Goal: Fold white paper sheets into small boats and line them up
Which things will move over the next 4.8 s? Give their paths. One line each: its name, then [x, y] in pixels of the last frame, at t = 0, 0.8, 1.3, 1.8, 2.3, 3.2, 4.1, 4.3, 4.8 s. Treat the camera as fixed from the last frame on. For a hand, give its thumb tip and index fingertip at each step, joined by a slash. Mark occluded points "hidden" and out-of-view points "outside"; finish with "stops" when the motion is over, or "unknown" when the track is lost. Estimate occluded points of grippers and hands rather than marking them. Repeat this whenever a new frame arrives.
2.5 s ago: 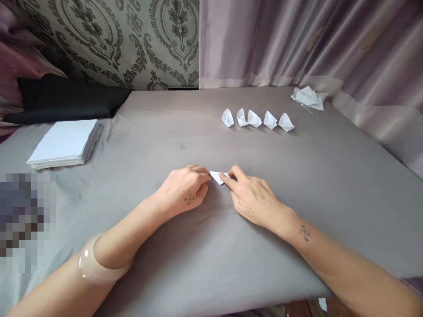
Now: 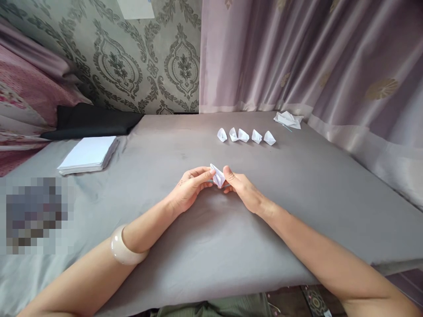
left hand: [216, 171]/[219, 176] [217, 173]/[216, 179] [217, 176]/[211, 179] [216, 180]/[212, 178] [221, 179]/[216, 176] [207, 178]/[217, 179] [212, 182]/[220, 182] [211, 184]/[219, 185] [211, 187]/[216, 188]
right hand: [222, 169]/[213, 185] [216, 179]/[212, 185] [218, 180]/[217, 180] [220, 182]/[223, 184] [221, 178]/[217, 179] [226, 173]/[222, 172] [231, 180]/[220, 180] [232, 180]/[220, 183] [235, 182]/[222, 185]

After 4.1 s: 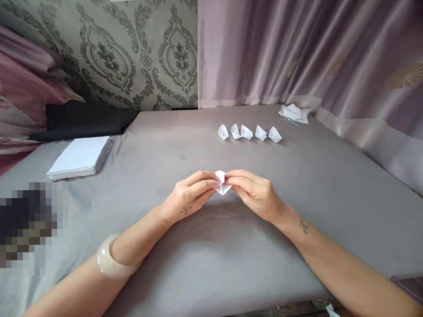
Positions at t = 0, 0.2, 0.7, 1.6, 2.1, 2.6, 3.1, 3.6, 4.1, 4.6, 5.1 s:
left hand: [213, 188]/[222, 189] [212, 190]/[220, 191] [212, 193]/[218, 193] [217, 188]/[223, 179] [224, 180]/[225, 183] [219, 179]/[220, 178] [220, 181]/[223, 177] [222, 184]/[221, 180] [222, 185]/[216, 183] stops
right hand: [235, 186]/[221, 187] [235, 186]/[221, 189] [238, 187]/[224, 190] [229, 182]/[223, 180] [224, 182]/[223, 188] [231, 172]/[228, 188] [226, 181]/[225, 183] [221, 182]/[224, 180] [222, 187]/[227, 185] [226, 188]/[231, 186] [225, 186]/[224, 184]

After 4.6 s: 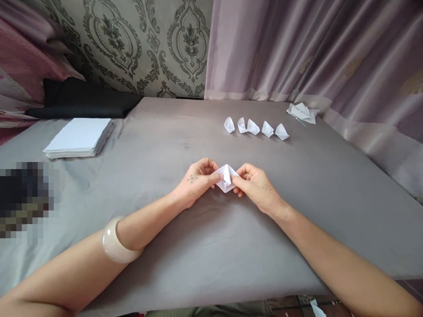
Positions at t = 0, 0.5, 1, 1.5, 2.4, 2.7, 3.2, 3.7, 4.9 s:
white folded paper boat: [226, 178] [226, 180] [227, 180] [226, 179] [229, 169] [228, 173] [226, 174] [230, 173] [224, 174]
left hand: [226, 176]/[219, 173] [224, 179]/[219, 173] [223, 176]/[224, 177] [227, 172]/[225, 174] [231, 175]/[229, 174] [229, 171]/[224, 167] [227, 171]/[225, 175] [230, 171]/[228, 167] [222, 172]/[225, 172]
right hand: [231, 180]/[236, 179] [230, 178]/[228, 177] [233, 177]/[232, 172] [230, 174]/[226, 173] [227, 173]/[224, 163] [228, 170]/[227, 165] [231, 167]/[228, 167] [233, 166]/[229, 168] [227, 172]/[224, 173]

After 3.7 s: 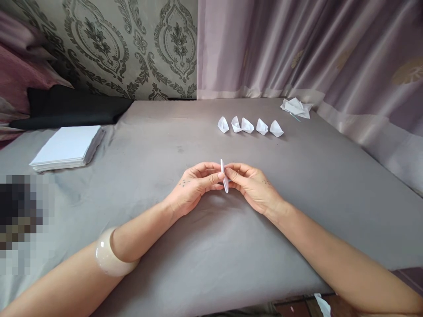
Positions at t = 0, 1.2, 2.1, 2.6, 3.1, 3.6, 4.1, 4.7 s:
white folded paper boat: [224, 176] [220, 177] [220, 179] [220, 179] [221, 181] [220, 174] [218, 173] [215, 173]
left hand: [224, 174]/[223, 169] [217, 174]/[220, 174] [217, 183]/[221, 180] [219, 178]/[220, 180] [220, 181]/[218, 176] [216, 176]/[220, 176] [218, 175]/[219, 176] [205, 173]/[213, 170]
right hand: [227, 168]/[224, 170] [222, 174]/[219, 175] [234, 184]/[222, 183] [234, 189]/[224, 187] [220, 184]/[220, 176] [223, 177]/[218, 173] [227, 174]/[220, 175] [227, 171]/[222, 173]

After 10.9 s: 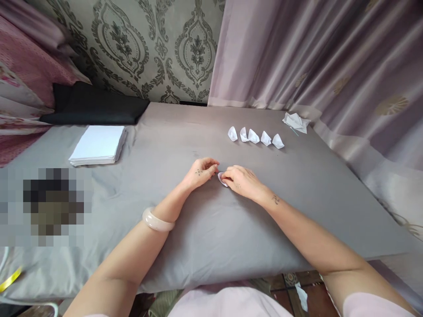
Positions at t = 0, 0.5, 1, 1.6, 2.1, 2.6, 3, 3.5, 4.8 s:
white folded paper boat: [222, 179] [226, 180] [228, 175] [235, 179] [233, 180] [232, 174] [226, 165] [224, 130] [223, 131]
left hand: [217, 168]/[220, 166] [215, 180]/[225, 179] [229, 185]/[231, 185] [230, 182]/[229, 184] [225, 182]/[227, 183] [222, 176]/[225, 178] [217, 166]/[222, 166] [206, 159]/[205, 150] [201, 163]/[204, 164]
right hand: [224, 178]/[225, 185] [234, 179]/[228, 181] [233, 179]/[228, 181] [244, 177]/[236, 176] [237, 185]/[234, 187] [239, 182]/[233, 182] [234, 174]/[228, 175] [227, 139]/[223, 141] [224, 174]/[220, 171]

